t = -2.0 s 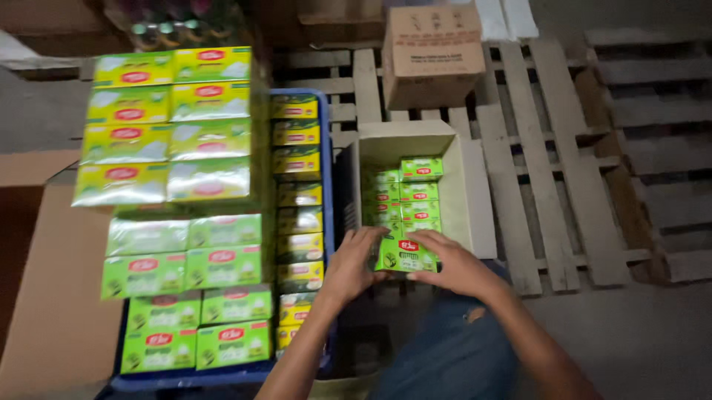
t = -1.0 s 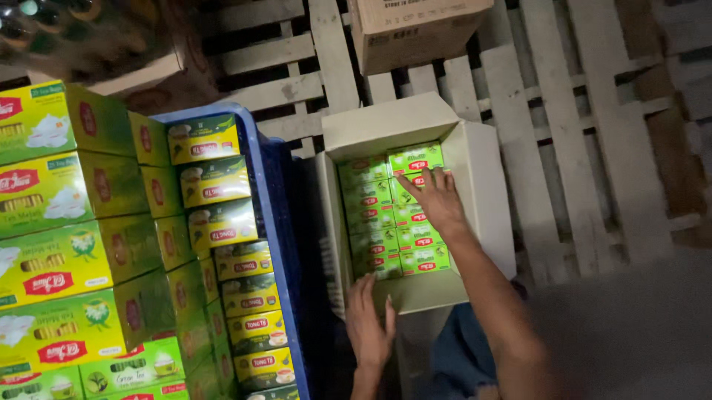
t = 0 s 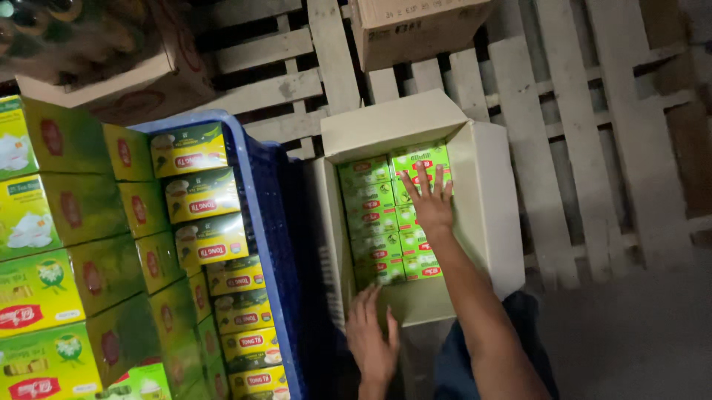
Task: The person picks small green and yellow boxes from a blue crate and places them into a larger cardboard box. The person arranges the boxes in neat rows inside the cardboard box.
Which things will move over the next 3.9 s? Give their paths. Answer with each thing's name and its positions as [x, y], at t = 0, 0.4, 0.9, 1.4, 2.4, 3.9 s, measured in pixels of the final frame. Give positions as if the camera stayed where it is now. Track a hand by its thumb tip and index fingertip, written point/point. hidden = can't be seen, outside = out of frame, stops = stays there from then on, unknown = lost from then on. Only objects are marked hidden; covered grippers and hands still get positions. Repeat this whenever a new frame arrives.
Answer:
small green tea box: outside outside outside outside outside [412, 315]
left hand: [388, 311]/[378, 287] [403, 348]/[399, 322] outside outside outside [406, 334]/[378, 281]
right hand: [439, 204]/[403, 173] [430, 222]/[424, 222] [386, 299]/[384, 304] [396, 357]/[396, 346] [404, 333]/[394, 308] [426, 320]/[397, 280]

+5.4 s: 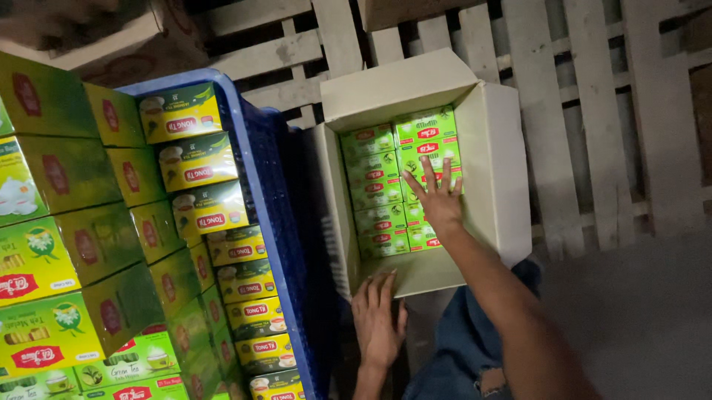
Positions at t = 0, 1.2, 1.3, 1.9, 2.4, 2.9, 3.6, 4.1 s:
small green tea box: [125, 362] [125, 362] [125, 362] [170, 372] [168, 381] outside outside [404, 308]
left hand: [403, 304]/[393, 272] outside outside [182, 391]/[100, 366] [181, 393]/[105, 372] outside outside/[324, 333] [401, 327]/[377, 268]
right hand: [445, 202]/[406, 172] [377, 315]/[375, 320] [372, 326]/[374, 329] [397, 312]/[393, 300] [395, 309]/[389, 305] [393, 316]/[388, 299] outside/[383, 340] [414, 325]/[392, 271]

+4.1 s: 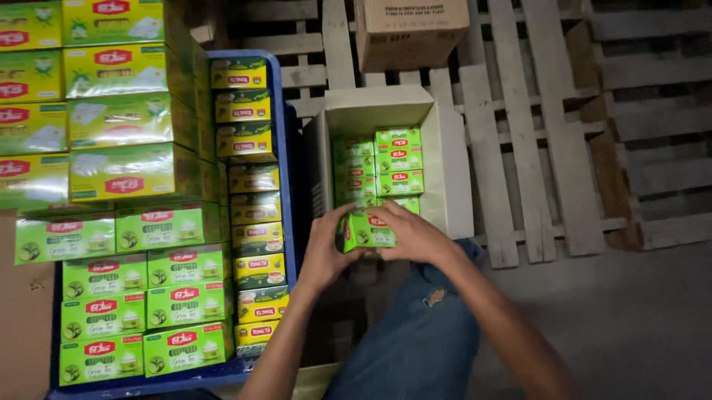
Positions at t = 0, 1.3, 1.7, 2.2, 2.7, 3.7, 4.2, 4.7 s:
small green tea box: [373, 229] [403, 203] stops
small green tea box: [65, 237] [65, 237] [65, 237] [65, 237] [65, 237] [65, 237] [85, 244] [126, 225]
left hand: [368, 254]/[355, 203] [371, 260]/[361, 237] [373, 263]/[363, 238] [374, 267]/[365, 242] [371, 266]/[365, 242] [278, 373]/[283, 327] [109, 281]/[45, 245] [127, 258]/[73, 205]
right hand: [378, 256]/[365, 213] [410, 209]/[378, 194] [410, 215]/[379, 194] [412, 222]/[379, 195] [409, 218]/[383, 194] [349, 271]/[341, 246] [378, 290]/[370, 267] [381, 280]/[375, 259]

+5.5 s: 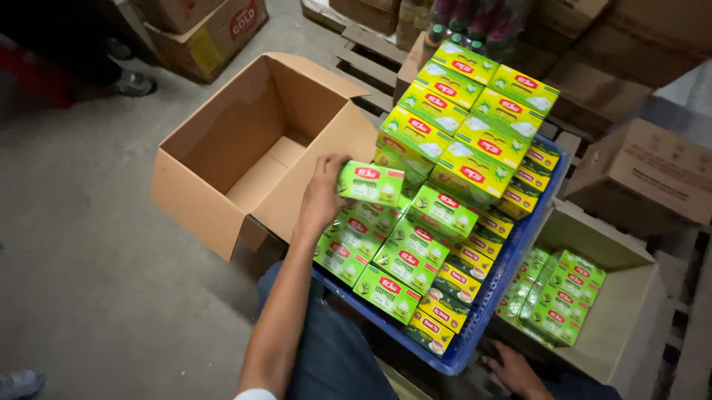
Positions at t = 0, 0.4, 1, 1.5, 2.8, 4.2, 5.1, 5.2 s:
small green tea box: [370, 183] [422, 241] [540, 318] [565, 320] [537, 344] [532, 348] [546, 345] [545, 347]
left hand: [351, 205]/[350, 160] [408, 259]/[404, 211] [509, 334]/[520, 277] [535, 330]/[550, 288] [518, 336]/[520, 306] [514, 340]/[518, 313] [513, 343]/[513, 317] [514, 343]/[514, 317]
right hand: [480, 358]/[485, 338] [496, 347]/[498, 328] [587, 333]/[578, 314] [552, 344]/[565, 304] [536, 350]/[511, 326] [519, 349]/[499, 330] [544, 349]/[513, 326] [542, 351]/[512, 331]

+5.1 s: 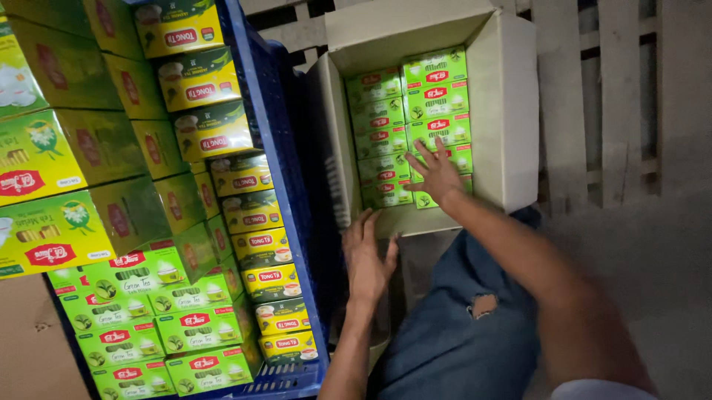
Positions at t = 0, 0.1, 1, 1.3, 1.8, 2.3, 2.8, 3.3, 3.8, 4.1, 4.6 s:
small green tea box: [133, 273] [133, 273] [133, 273] [133, 273] [133, 273] [140, 264] [155, 253] [113, 312] outside [375, 340] [408, 269]
left hand: [396, 241]/[380, 213] [397, 240]/[381, 213] [419, 293]/[414, 253] outside/[353, 365] [145, 312]/[89, 295] [172, 274]/[96, 245] [184, 265]/[107, 228] [169, 304]/[84, 279] outside/[145, 364] [369, 384]/[335, 286] [403, 272]/[383, 210]
right hand: [446, 190]/[408, 188] [445, 194]/[411, 194] [420, 176]/[396, 162] [403, 207]/[381, 184] [388, 275]/[379, 245] [394, 267]/[386, 244] [390, 268]/[382, 244] [388, 265]/[377, 240] [393, 272]/[374, 247] [448, 267]/[432, 237] [422, 280]/[408, 227]

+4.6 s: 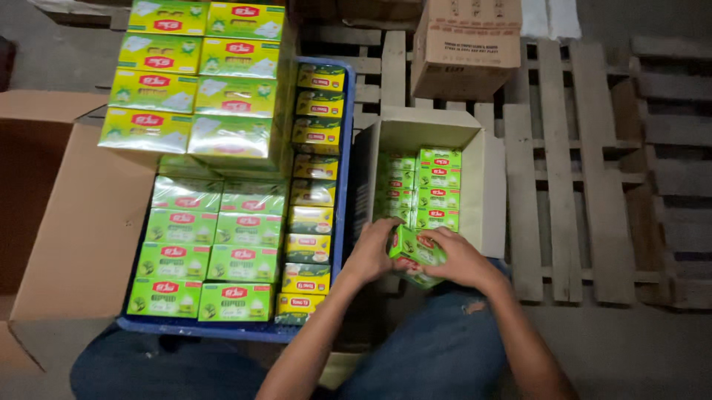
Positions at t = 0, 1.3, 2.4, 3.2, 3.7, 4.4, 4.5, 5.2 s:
small green tea box: [418, 251] [407, 157] [401, 165] stops
small green tea box: [241, 263] [241, 263] [241, 263] [241, 263] [250, 266] [258, 261] [249, 267] [277, 291]
left hand: [408, 270]/[402, 223] [391, 248]/[376, 223] [413, 283]/[406, 245] [209, 316]/[204, 283] [226, 322]/[224, 280] [226, 301]/[230, 278] [222, 314]/[228, 281] [249, 315]/[242, 256]
right hand: [422, 274]/[418, 237] [406, 176]/[395, 157] [399, 209]/[398, 197] [374, 280]/[369, 266] [374, 285]/[370, 273] [374, 289]/[375, 272] [375, 289]/[376, 273] [396, 248]/[394, 228]

